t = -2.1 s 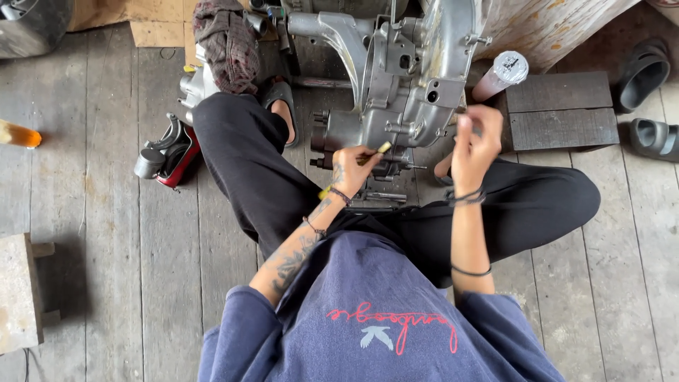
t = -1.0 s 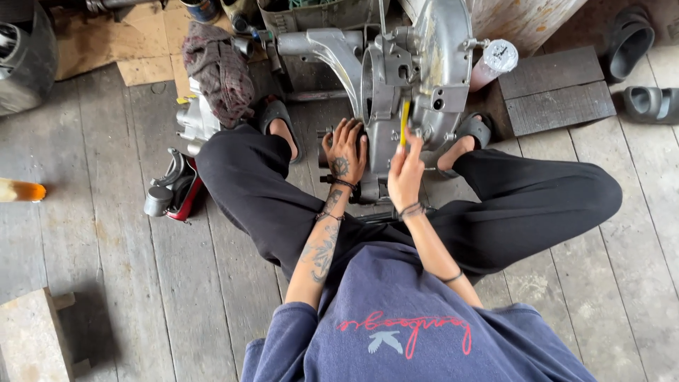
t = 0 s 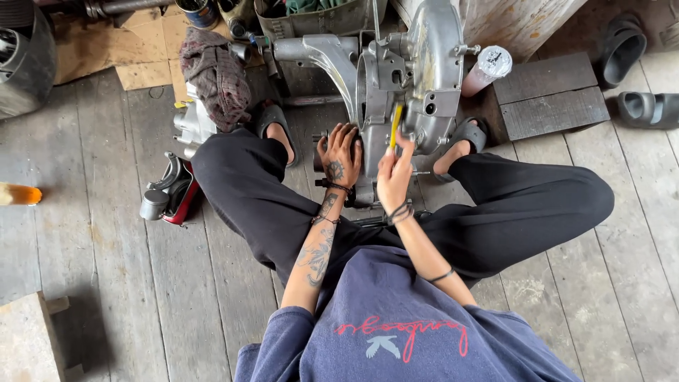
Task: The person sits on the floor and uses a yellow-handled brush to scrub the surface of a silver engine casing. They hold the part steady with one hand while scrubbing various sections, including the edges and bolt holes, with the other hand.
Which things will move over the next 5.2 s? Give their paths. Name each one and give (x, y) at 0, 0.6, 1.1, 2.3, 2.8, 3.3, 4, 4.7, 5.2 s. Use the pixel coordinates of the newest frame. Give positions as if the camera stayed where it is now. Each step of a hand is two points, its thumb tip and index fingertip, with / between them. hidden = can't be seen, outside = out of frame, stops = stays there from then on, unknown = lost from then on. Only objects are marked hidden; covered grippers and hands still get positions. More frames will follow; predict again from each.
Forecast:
yellow-handled brush: (394, 136) (383, 165) (510, 126) (494, 132) (507, 136) (512, 134) (507, 140) (503, 139) (523, 133)
right hand: (393, 151)/(395, 136) (387, 174)/(387, 158) (462, 121)/(486, 130) (438, 125)/(469, 137) (450, 127)/(483, 141) (458, 120)/(487, 137) (457, 128)/(485, 145) (456, 133)/(484, 148) (470, 135)/(498, 141)

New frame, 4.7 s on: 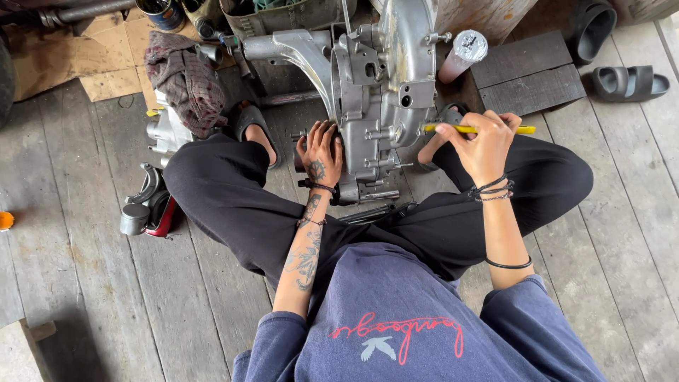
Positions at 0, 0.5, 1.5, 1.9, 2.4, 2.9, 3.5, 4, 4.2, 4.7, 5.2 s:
yellow-handled brush: (480, 128) (500, 121) (488, 115) (482, 107) (461, 134) (451, 153) (446, 154) (421, 166) (401, 166) stops
right hand: (432, 125)/(462, 138) (448, 126)/(476, 131) (439, 126)/(466, 130) (430, 124)/(465, 123) (413, 136)/(441, 139) (417, 146)/(433, 153) (413, 147)/(428, 155) (415, 156)/(410, 169) (405, 155)/(390, 162) stops

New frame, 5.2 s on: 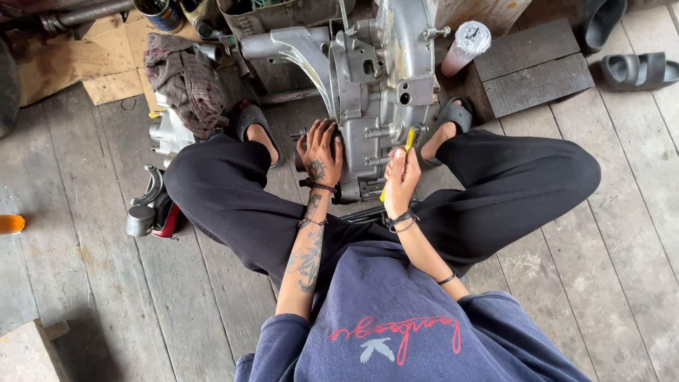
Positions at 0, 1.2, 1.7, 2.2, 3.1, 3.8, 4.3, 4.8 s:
yellow-handled brush: (399, 163) (441, 157) (441, 159) (474, 129) (511, 38) (508, 12) (508, 7) (515, 12)
left hand: (338, 133)/(336, 123) (336, 134)/(335, 123) (337, 133)/(336, 120) (337, 133)/(335, 121) (339, 114)/(333, 82) (364, 69)/(363, 32) (366, 59)/(363, 27) (363, 63)/(360, 34)
right hand: (403, 151)/(389, 158) (424, 145)/(430, 162) (413, 153)/(424, 162) (429, 117)/(447, 120) (431, 49)/(465, 49) (434, 46)/(461, 35) (432, 42)/(467, 35) (439, 49)/(473, 42)

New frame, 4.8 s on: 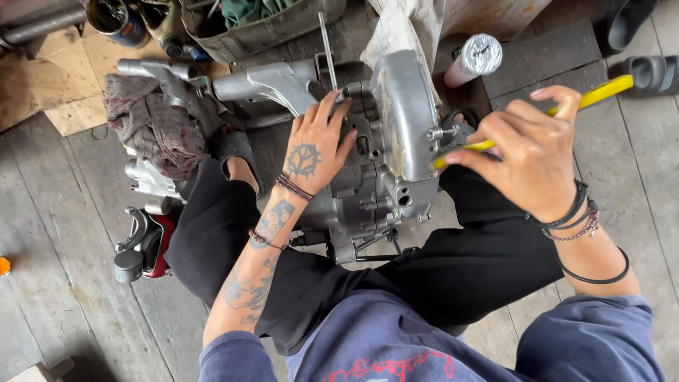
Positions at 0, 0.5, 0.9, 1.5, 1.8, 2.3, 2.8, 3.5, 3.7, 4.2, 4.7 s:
yellow-handled brush: (532, 123) (460, 82) (452, 84) (440, 77) (458, 51) (467, 37) (468, 30) (450, 32) (449, 34) (434, 37) (448, 46)
left hand: (351, 133)/(347, 101) (170, 200)/(177, 191) (172, 253)/(173, 238) (210, 147)/(194, 106) (340, 100)/(332, 59) (349, 115)/(331, 83) (348, 114)/(330, 87) (348, 116)/(328, 91) stops
right hand: (439, 150)/(478, 147) (405, 158)/(443, 115) (403, 157)/(437, 110) (405, 156)/(428, 96) (420, 137)/(452, 86) (432, 101)/(456, 55) (431, 95)/(456, 43) (408, 116)/(428, 64) (411, 117)/(431, 66) (399, 114)/(430, 72) (411, 119)/(435, 77)

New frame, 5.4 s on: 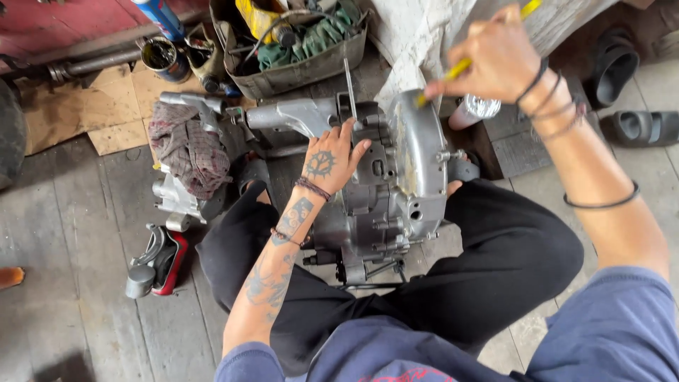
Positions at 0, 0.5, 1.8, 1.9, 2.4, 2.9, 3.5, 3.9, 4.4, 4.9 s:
yellow-handled brush: (480, 51) (483, 76) (478, 94) (482, 68) (482, 64) (485, 72) (500, 70) (481, 57) (489, 51) (483, 47)
right hand: (431, 99)/(455, 70) (441, 136)/(468, 101) (429, 136)/(463, 118) (418, 108)/(472, 99) (419, 102)/(454, 77) (421, 85)/(453, 81) (434, 88)/(472, 85) (413, 90)/(448, 77) (429, 82)/(460, 75) (436, 81)/(462, 72)

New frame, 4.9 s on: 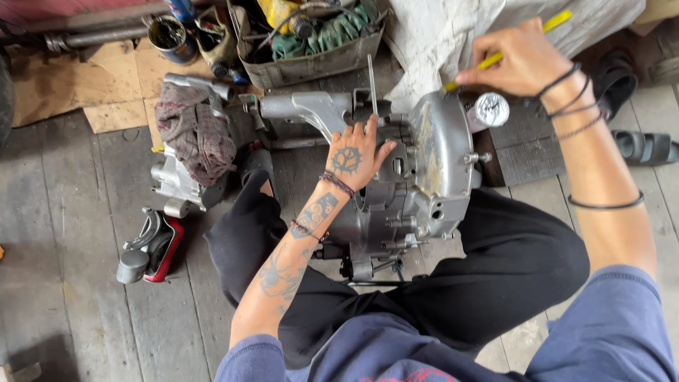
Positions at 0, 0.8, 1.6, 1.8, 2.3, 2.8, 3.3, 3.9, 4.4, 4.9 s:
yellow-handled brush: (507, 51) (460, 51) (478, 42) (473, 40) (477, 55) (472, 69) (475, 72) (484, 64) (480, 78) (474, 79)
left hand: (394, 140)/(371, 113) (391, 143)/(370, 114) (389, 146)/(371, 117) (388, 145)/(370, 115) (386, 146)/(370, 116) (387, 145)/(372, 115) (387, 146)/(370, 119) (382, 152)/(368, 124) stops
right hand: (458, 82)/(483, 75) (426, 90)/(451, 68) (439, 89)/(457, 74) (435, 84)/(454, 65) (439, 95)/(465, 80) (435, 136)/(451, 111) (434, 131)/(458, 110) (447, 107)/(475, 77) (435, 130)/(464, 108) (434, 128)/(457, 104)

